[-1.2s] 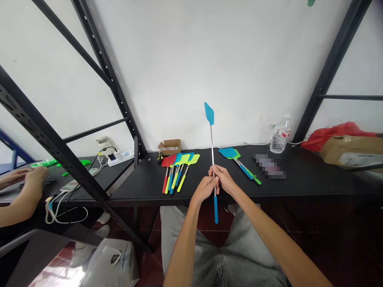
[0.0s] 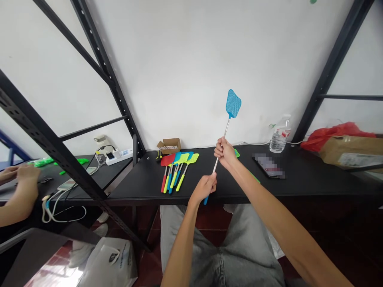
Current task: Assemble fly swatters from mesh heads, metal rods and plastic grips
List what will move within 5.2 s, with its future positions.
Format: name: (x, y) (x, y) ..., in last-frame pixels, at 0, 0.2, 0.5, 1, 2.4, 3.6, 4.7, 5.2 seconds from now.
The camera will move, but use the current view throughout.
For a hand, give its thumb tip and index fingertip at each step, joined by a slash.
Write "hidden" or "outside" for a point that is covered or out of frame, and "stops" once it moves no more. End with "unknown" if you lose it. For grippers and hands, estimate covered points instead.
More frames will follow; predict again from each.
blue telescopic fly swatter: (223, 142) (221, 148) (225, 154) (222, 158) (219, 165) (222, 164) (228, 158) (228, 158)
yellow-green telescopic fly swatter: (186, 170) (186, 170) (186, 170) (186, 170) (186, 170) (186, 170) (190, 166) (211, 163)
left hand: (215, 174)/(213, 187) (214, 173)/(212, 186) (216, 173)/(212, 186) (214, 172)/(211, 185) (215, 172)/(214, 185) (215, 171)/(217, 173) (189, 171)/(189, 163) (213, 166)/(214, 171)
right hand: (222, 134)/(220, 143) (217, 147)/(215, 155) (216, 162)/(214, 169) (220, 148)/(216, 154) (218, 156)/(215, 162) (222, 166)/(219, 161) (219, 167)/(213, 165) (212, 158)/(208, 162)

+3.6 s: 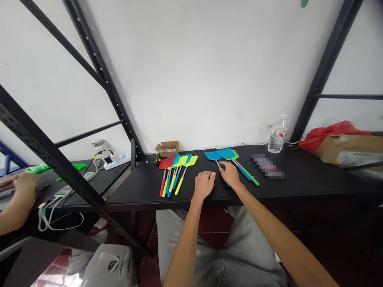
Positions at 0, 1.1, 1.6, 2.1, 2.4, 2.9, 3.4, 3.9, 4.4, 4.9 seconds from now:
blue telescopic fly swatter: (219, 166) (225, 160) stops
yellow-green telescopic fly swatter: (184, 172) (188, 169) (209, 165) (212, 169) (215, 163) (210, 184) (209, 190) (210, 186) (210, 171) (207, 177)
left hand: (214, 173)/(216, 175) (187, 174)/(187, 166) (211, 168)/(212, 173) (209, 174)/(211, 182) (209, 174)/(209, 181) (213, 171)/(212, 182) (212, 179)/(213, 192) (213, 179)/(213, 191) (214, 182)/(212, 197) (211, 196)/(213, 210)
right hand: (221, 168)/(218, 162) (217, 169)/(211, 167) (210, 159)/(206, 164) (219, 144)/(217, 150) (226, 141)/(221, 147) (209, 156)/(207, 163) (210, 143)/(208, 150) (204, 166)/(201, 171) (210, 150)/(209, 154) (207, 151)/(206, 155)

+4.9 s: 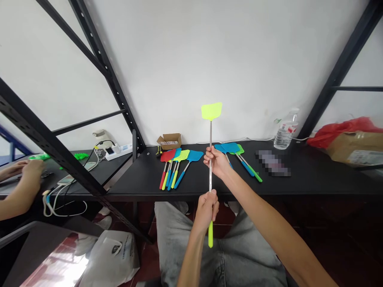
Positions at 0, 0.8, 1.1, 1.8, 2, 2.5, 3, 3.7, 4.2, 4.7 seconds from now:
yellow-green telescopic fly swatter: (211, 172) (225, 172) (214, 155) (225, 156) stops
blue telescopic fly swatter: (187, 167) (187, 167) (187, 167) (187, 167) (188, 166) (219, 158) (229, 164) (229, 166) (223, 163) (226, 164)
left hand: (214, 191)/(215, 206) (223, 219)/(218, 233) (215, 167)/(211, 180) (187, 168)/(185, 167) (188, 167)/(188, 169) (216, 162)/(216, 165) (218, 171)/(219, 179) (220, 171)/(217, 184) (218, 168)/(217, 176) (216, 172)/(214, 180)
right hand: (211, 145)/(210, 150) (229, 125)/(226, 134) (215, 139)/(213, 147) (227, 161)/(226, 155) (228, 160)/(227, 156) (216, 154)/(213, 160) (228, 149)/(225, 156) (226, 150)/(222, 158) (213, 160)/(208, 168) (220, 153)/(217, 161)

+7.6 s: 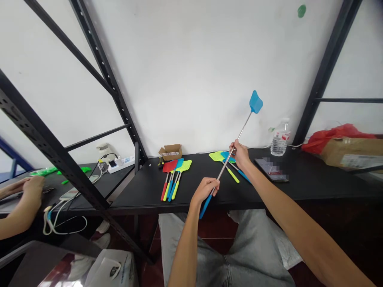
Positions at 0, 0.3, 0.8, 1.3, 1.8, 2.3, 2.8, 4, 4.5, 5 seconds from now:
blue telescopic fly swatter: (230, 154) (211, 163) (214, 159) (226, 140) (242, 125) (234, 124) (205, 145) (210, 151) (203, 166) (203, 169)
left hand: (221, 181)/(219, 191) (217, 176)/(217, 189) (219, 178)/(219, 193) (225, 187)/(223, 197) (223, 184)/(214, 196) (221, 183)/(213, 197) (215, 179)/(211, 194) (215, 181)/(209, 195) (212, 179)/(208, 193) (211, 178)/(207, 192)
right hand: (237, 137)/(233, 145) (209, 157)/(208, 162) (213, 144)/(213, 149) (225, 124)/(225, 129) (250, 100)/(244, 111) (237, 106)/(234, 116) (204, 148)/(203, 155) (213, 127)/(212, 131) (203, 159)/(202, 164) (208, 154)/(205, 157)

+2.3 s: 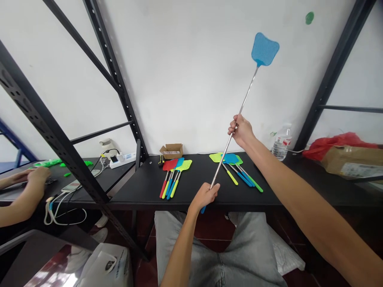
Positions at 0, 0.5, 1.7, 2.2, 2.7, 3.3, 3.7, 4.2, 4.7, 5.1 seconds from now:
blue telescopic fly swatter: (236, 127) (207, 146) (212, 152) (204, 165) (203, 169) (205, 171) (201, 173) (217, 164) (221, 166) (221, 166)
left hand: (220, 184)/(211, 197) (214, 180)/(210, 195) (214, 181)/(207, 195) (211, 179)/(207, 193) (210, 178)/(206, 192) (211, 179)/(207, 193) (209, 178)/(205, 192) (214, 180)/(214, 177) (198, 180)/(199, 175) (180, 177)/(179, 178)
right hand: (240, 109)/(236, 119) (205, 148)/(204, 155) (215, 129)/(214, 132) (203, 160)/(202, 164) (208, 155)/(206, 158) (210, 147)/(211, 150) (203, 168)/(202, 171) (213, 163)/(214, 165) (222, 166)/(220, 164) (211, 174)/(208, 174)

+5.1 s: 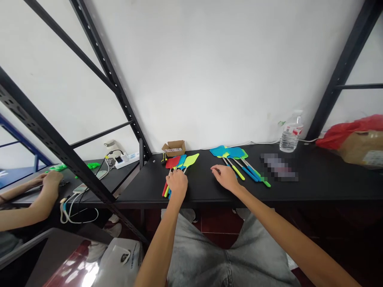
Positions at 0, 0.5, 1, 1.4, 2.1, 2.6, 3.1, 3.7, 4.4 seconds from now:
yellow-green telescopic fly swatter: (184, 171) (220, 168) (220, 176) (222, 174) (224, 179) (220, 177) (219, 168) (224, 192) (208, 183)
left hand: (182, 174)/(181, 175) (221, 173)/(221, 178) (222, 176)/(222, 188) (223, 178)/(223, 189) (225, 187)/(225, 199) (224, 178)/(221, 190) (221, 177)/(220, 190) (228, 217)/(231, 234) (214, 211)/(220, 225)
right hand: (213, 170)/(210, 170) (220, 162)/(214, 167) (224, 160)/(222, 168) (222, 161)/(217, 170) (227, 160)/(225, 165) (222, 164)/(219, 173) (223, 141)/(222, 150) (228, 133)/(228, 142) (209, 189)/(208, 198)

